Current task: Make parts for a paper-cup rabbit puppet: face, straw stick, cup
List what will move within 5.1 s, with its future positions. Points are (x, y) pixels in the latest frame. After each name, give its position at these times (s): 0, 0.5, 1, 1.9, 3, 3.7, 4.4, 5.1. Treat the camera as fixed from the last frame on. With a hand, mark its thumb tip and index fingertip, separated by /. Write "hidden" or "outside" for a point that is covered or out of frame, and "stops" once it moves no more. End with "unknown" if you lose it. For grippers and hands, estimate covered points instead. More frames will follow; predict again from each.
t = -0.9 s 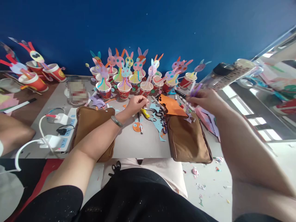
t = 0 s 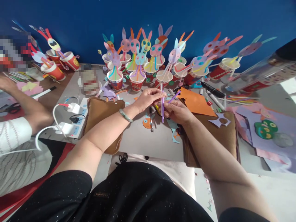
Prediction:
bunch of purple straws: (164, 104) (163, 108) (163, 105) (163, 100) (165, 94) (161, 97) (162, 101) (162, 103)
left hand: (170, 90)/(164, 98) (170, 94)/(169, 101) (173, 96)/(164, 105) (167, 91)/(167, 98) (171, 90)/(166, 99) (164, 88)/(166, 94) (170, 91)/(171, 98) (169, 92)/(168, 99)
right hand: (164, 104)/(161, 107) (163, 104)/(157, 112) (158, 112)/(155, 112) (163, 103)/(156, 108) (166, 103)/(165, 99) (162, 105)/(160, 104) (161, 102)/(159, 109) (160, 103)/(157, 108)

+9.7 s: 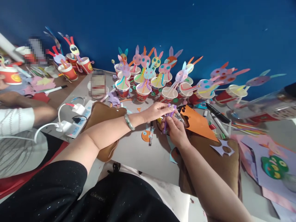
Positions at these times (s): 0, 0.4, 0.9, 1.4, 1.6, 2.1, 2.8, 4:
left hand: (179, 108)/(178, 114) (180, 109)/(180, 115) (177, 105)/(179, 114) (176, 105)/(178, 111) (178, 104)/(179, 111) (179, 105)/(178, 112) (176, 104)/(175, 112) (174, 101)/(172, 108)
right hand: (167, 116)/(162, 122) (167, 117)/(161, 123) (167, 116)/(161, 122) (168, 116)/(161, 121) (168, 116)/(161, 121) (168, 115)/(160, 121) (165, 117)/(159, 123) (162, 120)/(156, 125)

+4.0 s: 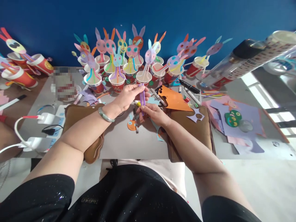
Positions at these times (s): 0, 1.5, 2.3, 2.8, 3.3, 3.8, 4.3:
bunch of purple straws: (143, 100) (140, 95) (139, 99) (139, 102) (140, 104) stops
small thread snips: hidden (163, 121) (163, 129) (154, 146) (153, 128) (147, 122) (146, 119)
left hand: (147, 83)/(147, 91) (141, 78)/(144, 84) (144, 84)/(144, 91) (146, 86)/(144, 95) (148, 87)/(144, 96) (149, 90)/(145, 98) (148, 92)/(145, 98)
right hand: (140, 106)/(137, 112) (161, 123)/(166, 124) (169, 134)/(172, 137) (156, 148)/(155, 139) (150, 132)/(155, 133) (145, 119)/(152, 128) (145, 117)/(152, 124)

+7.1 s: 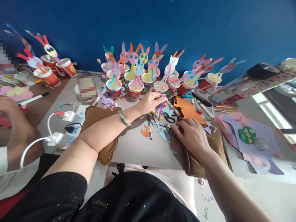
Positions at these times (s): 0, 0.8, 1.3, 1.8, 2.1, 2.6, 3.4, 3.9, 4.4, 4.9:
bunch of purple straws: (160, 107) (166, 111) (167, 111) (164, 112) (163, 114) (164, 115) (162, 113) (158, 103) (151, 98) (149, 98)
left hand: (169, 98)/(168, 103) (176, 100)/(177, 108) (178, 103)/(179, 107) (176, 99)/(176, 106) (176, 101)/(175, 109) (180, 104)/(176, 113) (175, 102)/(172, 109) (164, 91)/(165, 97) (158, 82)/(159, 89) (154, 84)/(157, 89)
right hand: (170, 125)/(174, 127) (164, 110)/(159, 119) (166, 112)/(159, 123) (166, 113)/(162, 119) (179, 107)/(175, 101) (175, 108)/(170, 102) (172, 110)/(172, 106) (170, 111)/(170, 114) (181, 119)/(180, 123) (184, 122)/(193, 105)

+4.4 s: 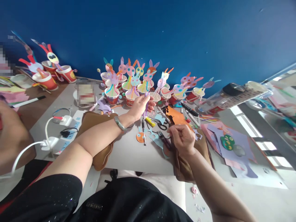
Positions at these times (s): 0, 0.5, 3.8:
right hand: (171, 127)/(171, 130) (174, 130)/(181, 115) (151, 172)/(149, 165)

